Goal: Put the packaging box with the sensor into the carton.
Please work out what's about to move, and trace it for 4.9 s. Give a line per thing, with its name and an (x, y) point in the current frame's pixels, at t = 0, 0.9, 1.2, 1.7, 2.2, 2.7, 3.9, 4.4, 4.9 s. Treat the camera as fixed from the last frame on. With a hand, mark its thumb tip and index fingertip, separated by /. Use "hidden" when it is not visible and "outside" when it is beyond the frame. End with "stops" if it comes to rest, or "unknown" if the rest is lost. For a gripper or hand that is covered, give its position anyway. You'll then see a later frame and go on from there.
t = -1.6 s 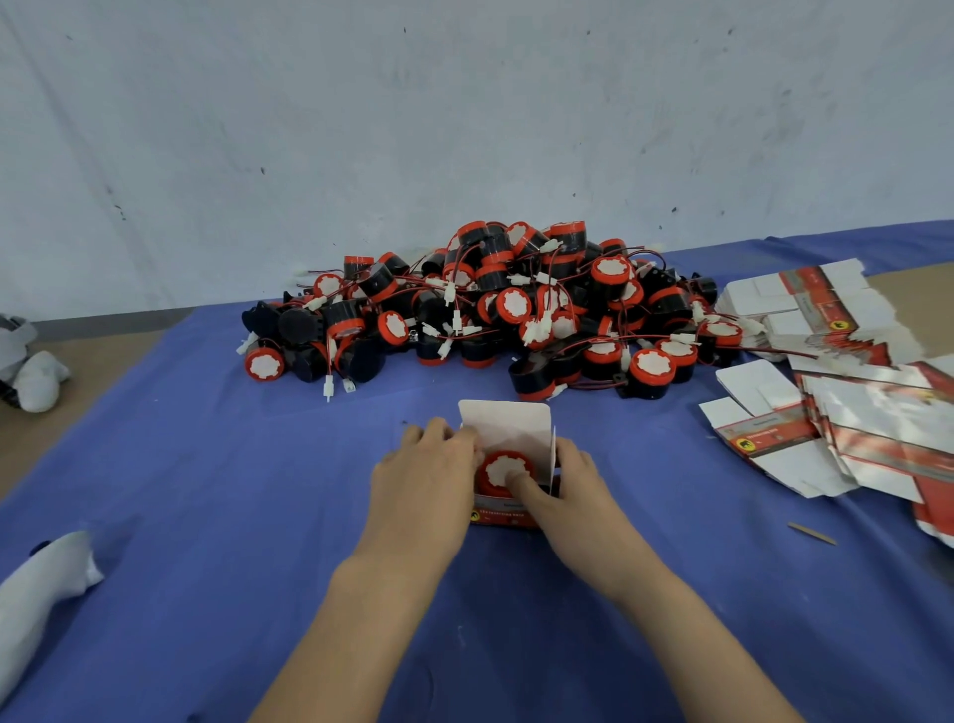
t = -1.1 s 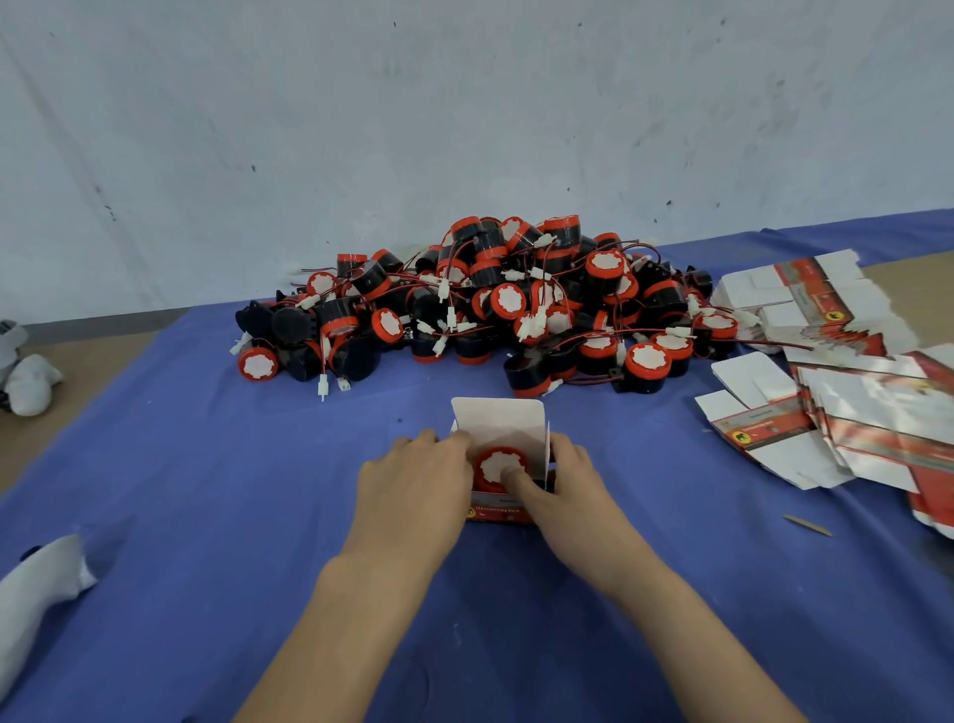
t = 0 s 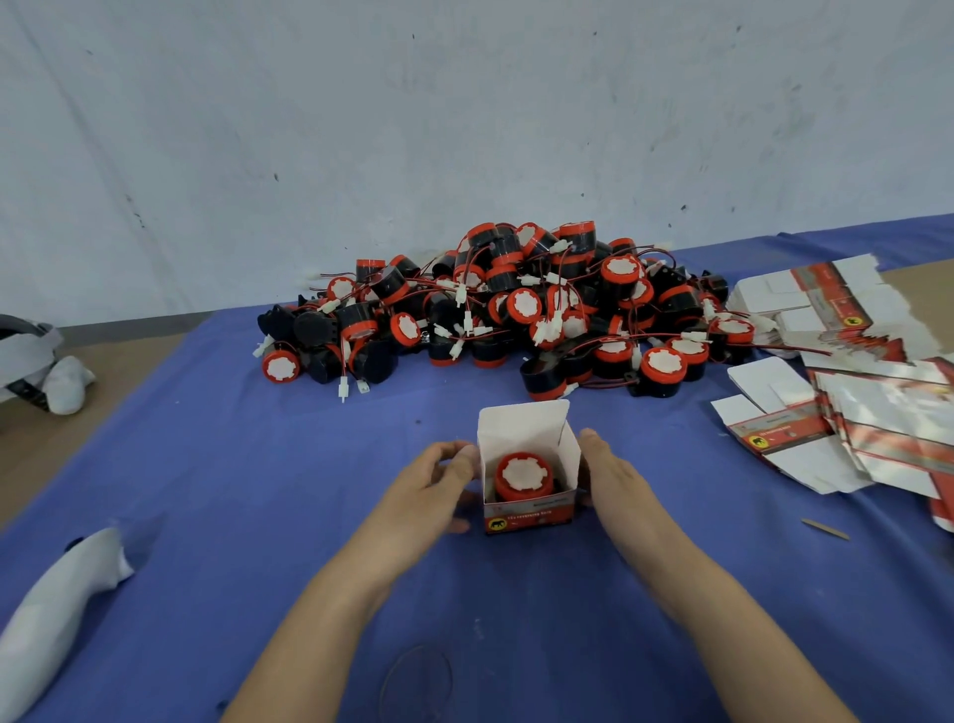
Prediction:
red and white packaging box: (528, 480) (521, 483) (523, 491) (518, 489) (516, 499) (517, 515) stops
left hand: (468, 446)/(481, 447) (479, 417)/(485, 455) (491, 431)/(504, 446) (492, 425)/(501, 458) (489, 467)/(509, 444) (451, 484)/(503, 482) (498, 516)/(521, 479) (499, 519)/(505, 504) (494, 544)/(506, 521)
right hand: (578, 428)/(527, 465) (565, 443)/(528, 460) (549, 445)/(527, 444) (523, 470)/(522, 446) (521, 467)/(525, 442) (553, 479)/(523, 463) (540, 496)/(516, 485) (537, 507)/(512, 487) (538, 540)/(510, 518)

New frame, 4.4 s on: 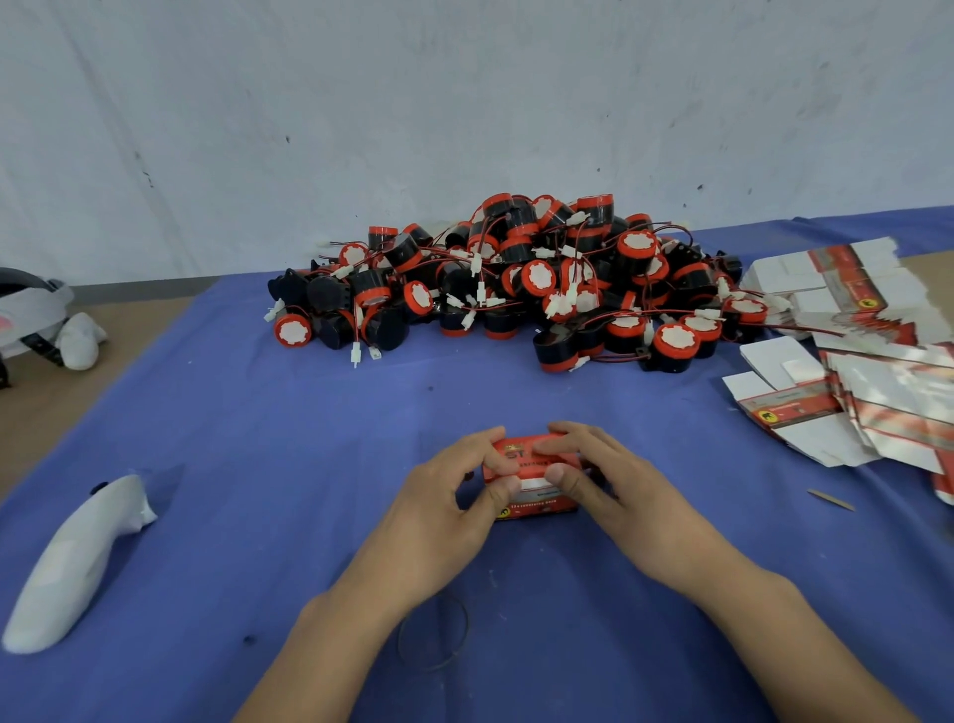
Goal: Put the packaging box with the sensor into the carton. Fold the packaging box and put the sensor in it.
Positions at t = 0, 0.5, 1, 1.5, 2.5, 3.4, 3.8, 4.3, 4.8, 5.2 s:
red and white packaging box: (531, 477) (528, 476) (530, 472) (517, 422) outside hidden hidden hidden hidden hidden
left hand: (515, 478)/(522, 463) (512, 500)/(522, 479) (510, 454)/(515, 445) (494, 378)/(511, 402) outside (630, 430)/(633, 407) (567, 464)/(574, 453) stops
right hand: (554, 466)/(529, 447) (553, 498)/(527, 476) (553, 463)/(536, 445) (527, 385)/(515, 404) outside (726, 460)/(709, 419) (688, 420)/(691, 391) (866, 444)/(941, 426) (934, 478)/outside (939, 488)/outside

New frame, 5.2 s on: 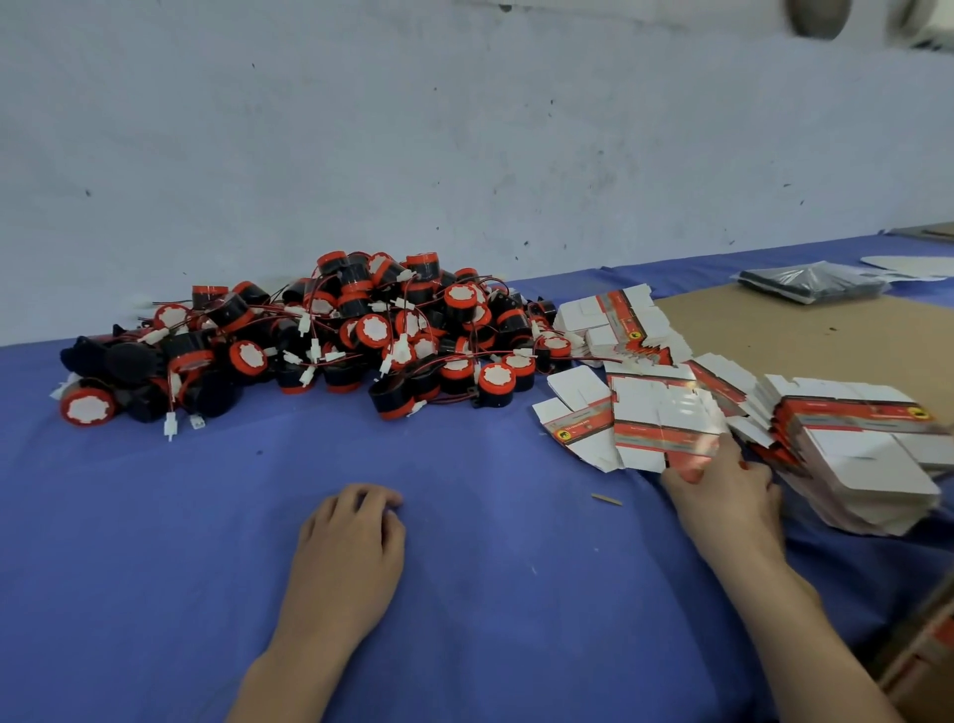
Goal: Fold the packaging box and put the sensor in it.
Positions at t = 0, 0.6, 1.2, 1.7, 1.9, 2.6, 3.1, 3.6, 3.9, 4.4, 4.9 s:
red and white packaging box: (671, 429) (380, 463) (333, 516) (331, 502) (338, 499) (328, 532) (360, 510) (334, 514) (328, 520) (328, 508) (321, 489)
left hand: (386, 509)/(399, 496) (372, 439)/(374, 414) (366, 534)/(366, 466) (324, 483)/(309, 410) (330, 475)/(335, 409) (326, 501)/(343, 481) (340, 443)/(382, 428) (368, 484)/(366, 439) (366, 490)/(388, 450) (320, 458)/(379, 462) (343, 538)/(399, 489)
right hand: (673, 475)/(718, 454) (404, 531)/(416, 412) (299, 489)/(359, 392) (354, 478)/(343, 410) (359, 464)/(342, 424) (317, 504)/(308, 447) (368, 495)/(363, 461) (298, 543)/(343, 419) (313, 537)/(350, 421) (345, 513)/(361, 415) (439, 473)/(446, 428)

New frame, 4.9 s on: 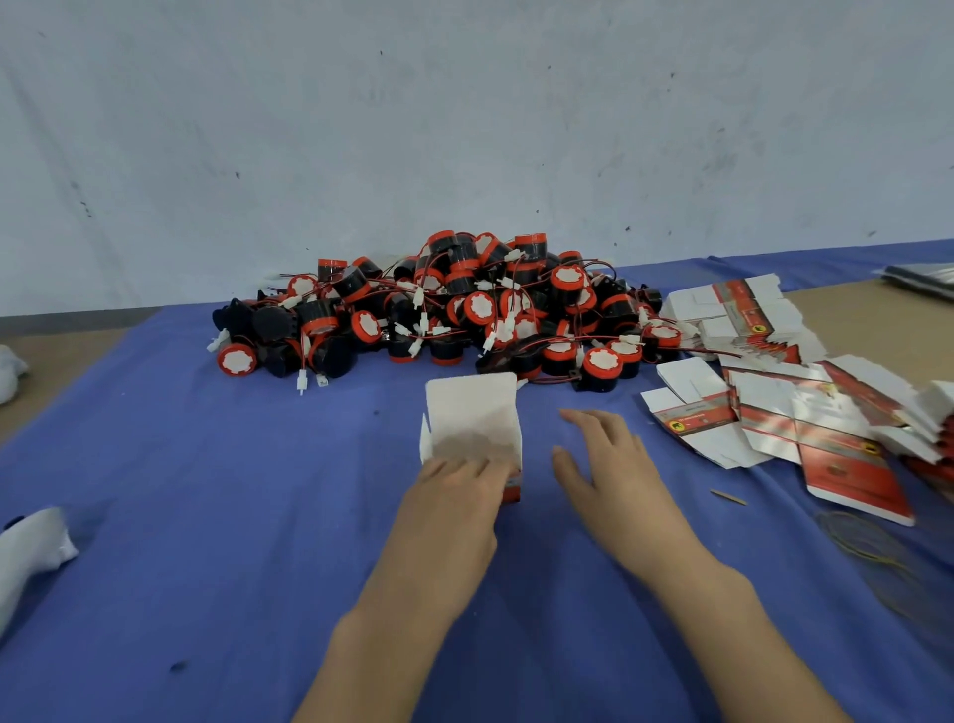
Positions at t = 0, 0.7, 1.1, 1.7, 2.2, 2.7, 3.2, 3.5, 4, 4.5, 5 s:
red and white packaging box: (473, 443) (461, 421) (461, 421) (461, 421) (461, 421) (461, 421) (461, 421) (461, 421) (461, 421) (481, 468) (480, 477)
red and black round sensor: (599, 368) (599, 368) (589, 362) (638, 395) (605, 474) (635, 392) (561, 402) (533, 431) (528, 426) (461, 447) (461, 440)
left hand: (466, 497)/(519, 458) (386, 435)/(391, 408) (374, 445)/(375, 415) (497, 419)/(507, 381) (519, 435)/(546, 395) (558, 462)/(557, 469) (572, 464)/(546, 429) (510, 424)/(505, 394) (531, 437)/(511, 387) (437, 423)/(450, 413) (440, 408)/(447, 399)
right hand: (556, 448)/(562, 405) (586, 449)/(590, 422) (578, 372)/(605, 339) (643, 390)/(666, 438) (595, 416)/(563, 469) (658, 360)/(597, 402) (556, 388)/(549, 395) (528, 409)/(527, 415) (558, 391)/(539, 421) (478, 485)/(522, 396) (473, 502)/(486, 433)

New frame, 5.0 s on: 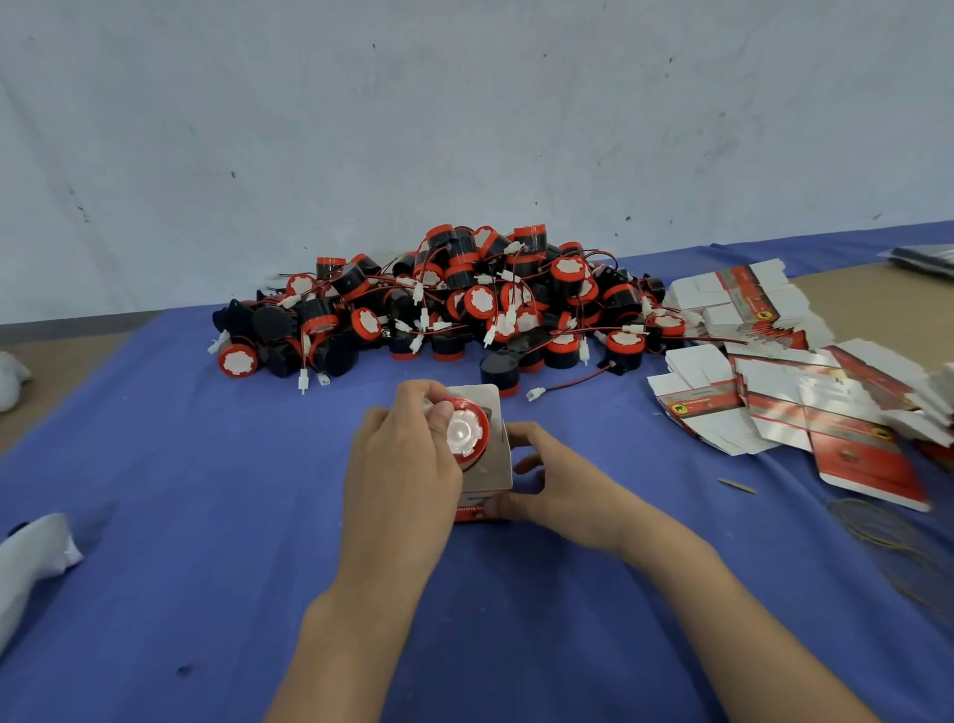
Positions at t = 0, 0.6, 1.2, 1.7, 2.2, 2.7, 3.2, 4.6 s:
red and white packaging box: (483, 471) (477, 471) (473, 472) (475, 472) (476, 471) (479, 470) (479, 469) (482, 498)
red and black round sensor: (462, 434) (474, 466) (479, 466) (471, 473) (471, 471) (471, 470) (472, 471) hidden
left hand: (442, 403)/(449, 394) (456, 442)/(457, 431) (440, 430)/(426, 409) (436, 450)/(446, 438) (432, 452)/(436, 443) (432, 452)/(432, 440) (426, 465)/(436, 477) (423, 473)/(470, 475)
right hand: (478, 498)/(489, 427) (480, 462)/(490, 433) (489, 450)/(485, 445) (475, 458)/(481, 446) (478, 455)/(484, 447) (479, 457)/(484, 448) (478, 457)/(486, 450) (519, 466)/(472, 461)

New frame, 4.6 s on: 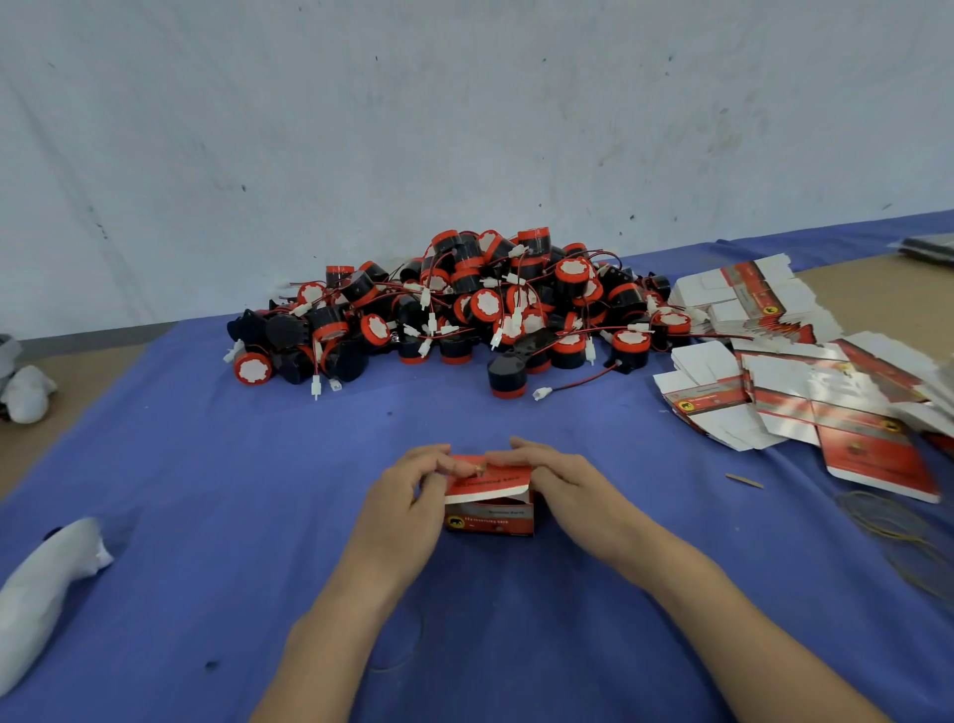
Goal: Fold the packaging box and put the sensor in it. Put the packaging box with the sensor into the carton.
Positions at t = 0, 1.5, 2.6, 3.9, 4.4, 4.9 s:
red and white packaging box: (489, 495) (481, 506) (482, 503) (648, 501) hidden hidden
left hand: (433, 473)/(479, 474) (466, 536)/(489, 494) (467, 536)/(472, 509) (601, 471)/(635, 465) unknown
right hand: (526, 465)/(480, 460) (510, 531)/(474, 483) (510, 522)/(475, 495) (703, 430)/(640, 461) unknown

